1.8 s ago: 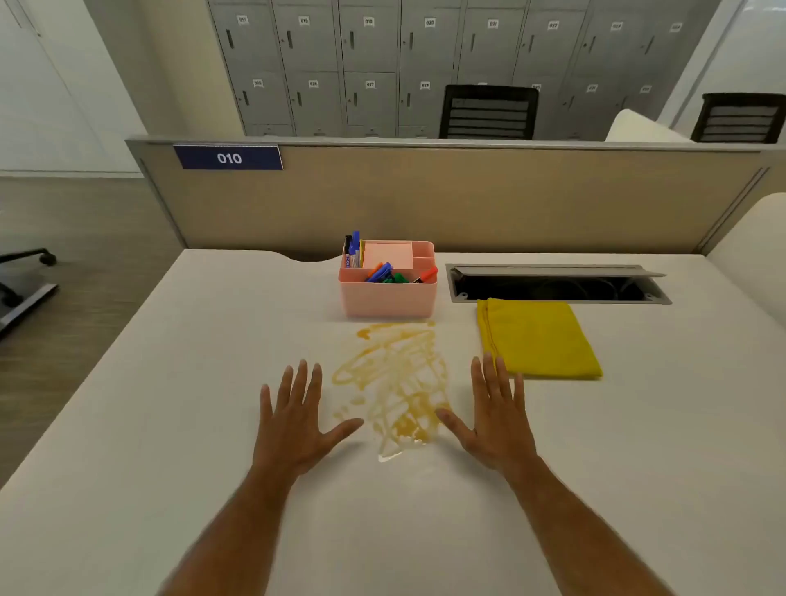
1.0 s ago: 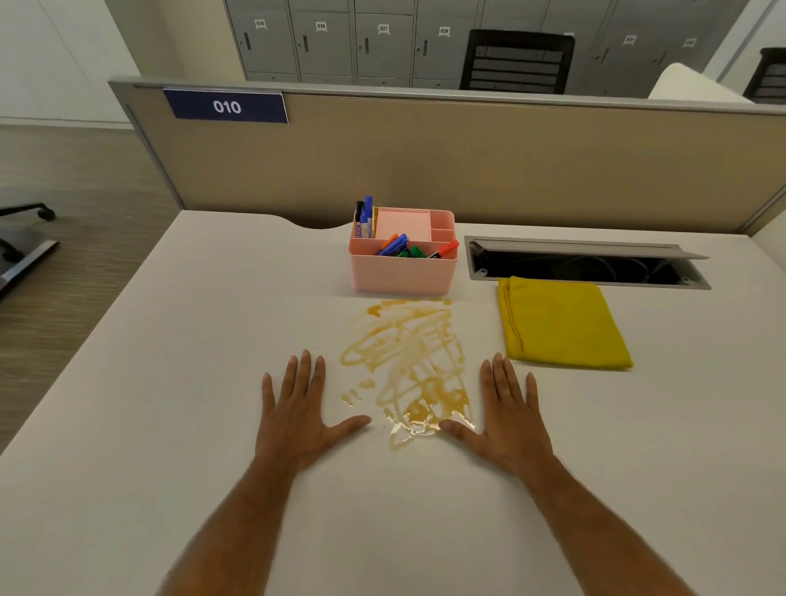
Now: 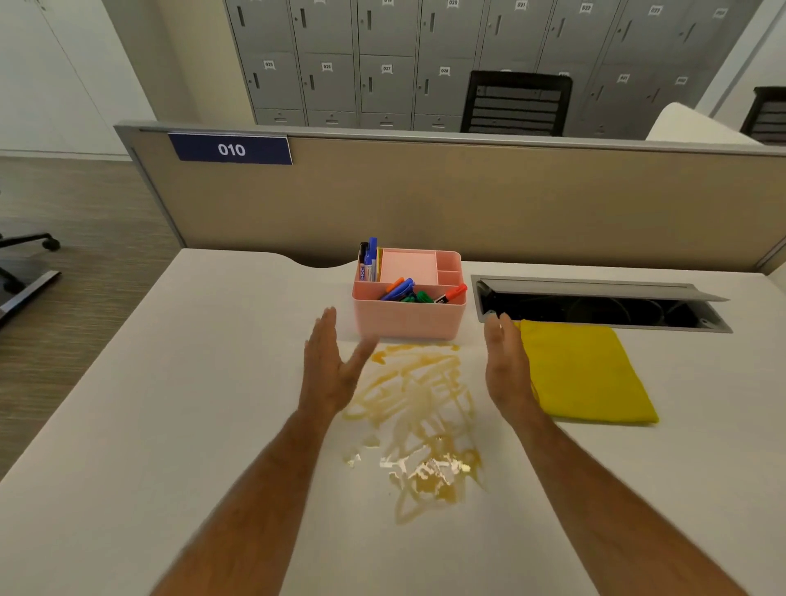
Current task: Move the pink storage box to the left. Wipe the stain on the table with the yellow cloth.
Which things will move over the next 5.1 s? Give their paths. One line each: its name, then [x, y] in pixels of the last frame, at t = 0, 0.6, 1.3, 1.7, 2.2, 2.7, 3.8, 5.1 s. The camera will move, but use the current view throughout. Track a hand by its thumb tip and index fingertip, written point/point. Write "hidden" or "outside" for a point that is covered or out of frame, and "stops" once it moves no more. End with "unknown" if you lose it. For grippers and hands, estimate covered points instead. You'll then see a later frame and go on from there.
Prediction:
pink storage box with markers: [410, 295] [412, 291] [325, 271] [274, 285] [270, 291] stops
yellow cloth: [583, 371] [583, 371] [583, 371] [583, 371] [583, 371] [583, 371] [522, 319] [488, 378]
left hand: [374, 333]/[335, 309] [362, 266]/[372, 274] [253, 240]/[272, 250] [200, 257]/[218, 268] [197, 269]/[216, 275] [290, 361]/[256, 343] [327, 398]/[298, 368] [323, 387]/[299, 360]
right hand: [486, 321]/[498, 315] [470, 269]/[439, 279] [362, 242]/[346, 257] [302, 257]/[304, 268] [312, 265]/[326, 272] [413, 300]/[435, 296] [534, 328]/[531, 310] [432, 349]/[437, 323]

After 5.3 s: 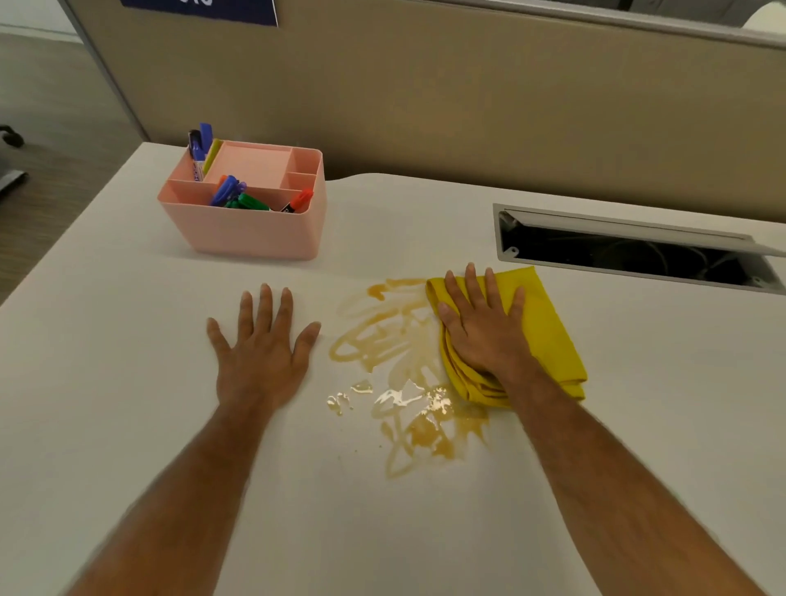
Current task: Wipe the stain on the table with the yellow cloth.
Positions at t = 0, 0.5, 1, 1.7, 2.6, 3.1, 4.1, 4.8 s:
yellow cloth: [507, 338] [527, 427] [503, 362] [480, 304] [493, 439] [476, 331] [467, 381] [448, 444]
left hand: [309, 325]/[282, 290] [318, 329]/[295, 292] [319, 310]/[303, 275] stops
right hand: [446, 305]/[454, 273] [472, 368]/[497, 336] [470, 301]/[502, 288] [421, 278]/[427, 248] [446, 372]/[481, 347] [440, 277]/[467, 258] [402, 349]/[405, 311] [363, 378]/[427, 345]

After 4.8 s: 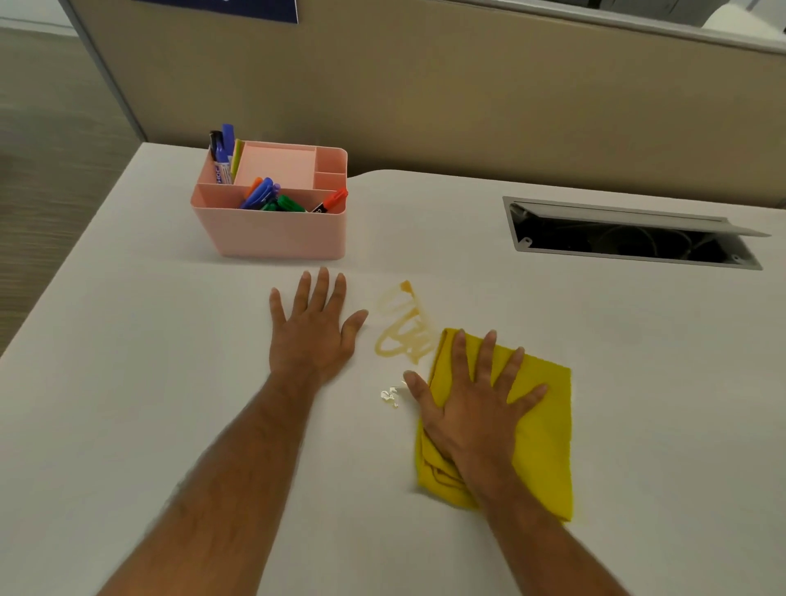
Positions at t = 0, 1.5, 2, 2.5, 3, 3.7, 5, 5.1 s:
yellow cloth: [497, 423] [469, 368] [451, 431] [440, 330] [426, 302] [443, 403] [544, 326] [539, 316]
right hand: [414, 368]/[464, 334] [386, 361]/[402, 307] [397, 374]/[423, 337] [397, 286]/[422, 263] [363, 289]/[365, 254] [380, 428]/[358, 380] [491, 282]/[513, 257] [485, 277]/[505, 252]

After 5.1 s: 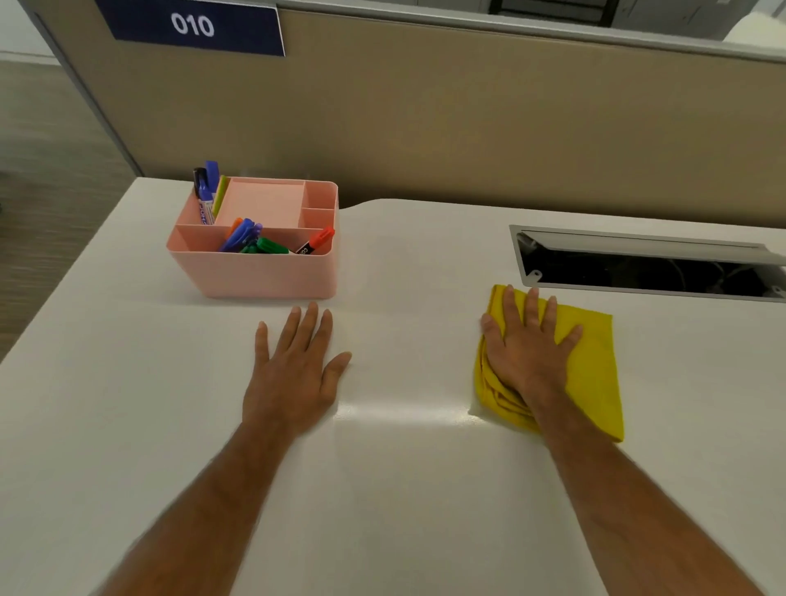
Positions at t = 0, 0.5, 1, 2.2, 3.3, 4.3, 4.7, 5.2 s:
yellow cloth: [550, 362] [434, 343] [513, 365] [415, 420] [474, 380] [405, 394] [482, 397] [567, 469]
left hand: [339, 352]/[323, 310] [338, 351]/[323, 310] [338, 353]/[322, 310] [334, 349]/[321, 312] [335, 349]/[323, 311] [329, 349]/[313, 312] [327, 360]/[313, 322] [314, 384]/[305, 340]
right hand: [489, 317]/[512, 289] [364, 338]/[360, 298] [448, 352]/[441, 311] [379, 357]/[361, 333] [414, 339]/[443, 300] [328, 392]/[324, 346] [419, 393]/[407, 349] [505, 410]/[522, 370]

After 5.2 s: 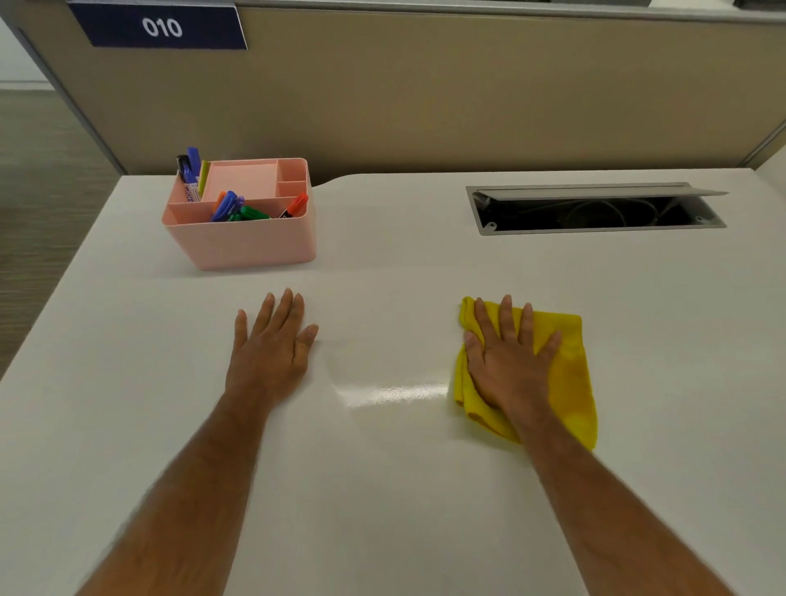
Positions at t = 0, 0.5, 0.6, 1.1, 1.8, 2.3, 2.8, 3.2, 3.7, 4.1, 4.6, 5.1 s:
yellow cloth: [526, 374] [434, 369] [398, 365] [397, 381] [545, 409] [492, 443] [382, 413] [417, 425] [546, 414] [416, 462] [457, 392] [494, 329]
left hand: [305, 326]/[294, 295] [303, 335]/[292, 304] [301, 332]/[291, 304] [302, 335]/[290, 307] [315, 353]/[289, 317] [316, 353]/[291, 317] [305, 344]/[289, 316] [307, 352]/[287, 321] [317, 358]/[289, 321] [311, 354]/[290, 320] [319, 319]/[328, 313] [448, 289]/[440, 278]
right hand: [471, 333]/[483, 300] [373, 330]/[385, 297] [336, 334]/[346, 299] [339, 395]/[318, 357] [484, 375]/[491, 335] [435, 392]/[461, 355] [309, 393]/[319, 349] [354, 443]/[335, 400] [484, 381]/[496, 342] [349, 422]/[358, 374] unknown

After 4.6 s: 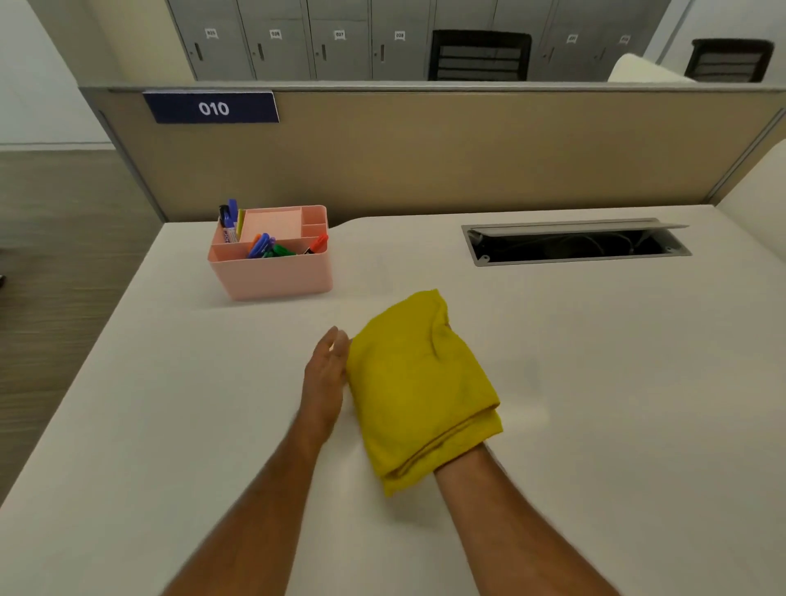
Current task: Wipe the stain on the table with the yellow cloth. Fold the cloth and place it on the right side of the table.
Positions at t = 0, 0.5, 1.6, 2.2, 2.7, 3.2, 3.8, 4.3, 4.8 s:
pink storage box with markers: [273, 252] [273, 252] [273, 252] [273, 252] [273, 252] [280, 252] [364, 220] [421, 230] [423, 233]
yellow cloth: [461, 398] [491, 342] [569, 310] [580, 307] stops
left hand: [343, 333]/[348, 331] [450, 307]/[443, 299] [559, 303]/[515, 269] [456, 234]/[420, 223] [242, 204]/[223, 207] [200, 230]/[228, 241] [309, 191]/[327, 203] [386, 197]/[392, 210] [393, 205]/[394, 213]

